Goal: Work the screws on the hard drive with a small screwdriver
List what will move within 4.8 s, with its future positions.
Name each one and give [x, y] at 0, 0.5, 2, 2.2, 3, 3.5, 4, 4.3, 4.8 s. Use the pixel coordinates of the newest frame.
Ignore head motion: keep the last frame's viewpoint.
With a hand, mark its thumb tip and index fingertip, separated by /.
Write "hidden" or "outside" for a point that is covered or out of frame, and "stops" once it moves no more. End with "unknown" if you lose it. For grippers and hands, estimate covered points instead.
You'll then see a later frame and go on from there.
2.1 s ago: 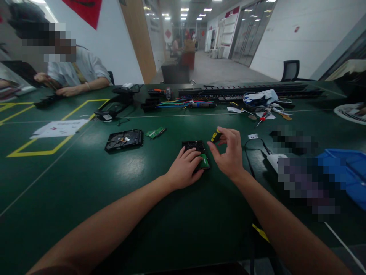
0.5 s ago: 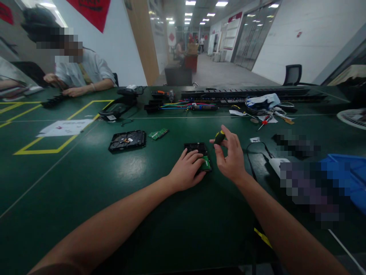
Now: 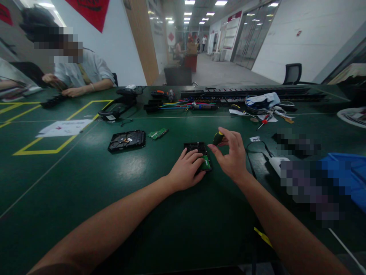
small black and yellow screwdriver: [218, 139] [218, 137] [218, 137] [219, 137] [219, 139] [217, 138] [218, 138] [223, 137] [233, 136]
right hand: [214, 144]/[219, 127] [217, 144]/[221, 124] [217, 145]/[220, 125] [218, 145]/[222, 123] [216, 145]/[218, 126] [216, 144]/[217, 125] [217, 145]/[220, 125] [220, 144]/[226, 123] [227, 141]/[234, 124]

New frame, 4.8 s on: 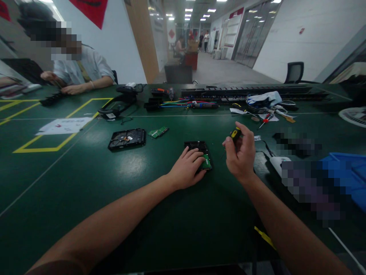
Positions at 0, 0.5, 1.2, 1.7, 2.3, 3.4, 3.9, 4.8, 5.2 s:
small black and yellow screwdriver: [234, 135] [228, 140] [222, 145] [221, 144] [222, 152] stops
left hand: [205, 171]/[207, 160] [205, 171]/[206, 159] [205, 171]/[206, 158] [208, 170]/[207, 158] [210, 170]/[207, 156] [203, 175]/[204, 154] [192, 179]/[204, 153] [191, 176]/[200, 154] [198, 179]/[199, 160]

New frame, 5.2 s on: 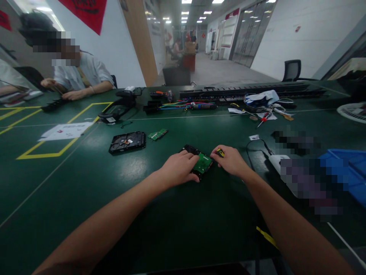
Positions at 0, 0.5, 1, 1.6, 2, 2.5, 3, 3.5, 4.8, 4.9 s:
small black and yellow screwdriver: [220, 154] [219, 154] [216, 155] [215, 156] [214, 156] [213, 157] [216, 157] [218, 159] [226, 144] [228, 142]
left hand: [198, 180]/[199, 161] [207, 180]/[198, 162] [208, 183]/[208, 159] stops
right hand: [212, 155]/[212, 156] [213, 152]/[212, 154] [211, 154]/[210, 155] [210, 154]/[210, 156] [210, 155]/[210, 156] [211, 155]/[210, 157] [212, 157]/[209, 157] [214, 160]/[207, 158] [223, 146]/[219, 136] [224, 143]/[221, 132]

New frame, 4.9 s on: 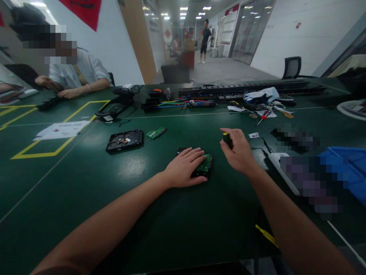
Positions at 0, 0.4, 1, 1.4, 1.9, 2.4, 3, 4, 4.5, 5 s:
right hand: [223, 141]/[220, 130] [219, 140]/[223, 127] [220, 141]/[226, 121] [220, 140]/[230, 121] [220, 142]/[230, 122] [218, 143]/[226, 124] [217, 143]/[225, 124] [218, 142]/[221, 126] [218, 143]/[224, 123] [217, 143]/[221, 127]

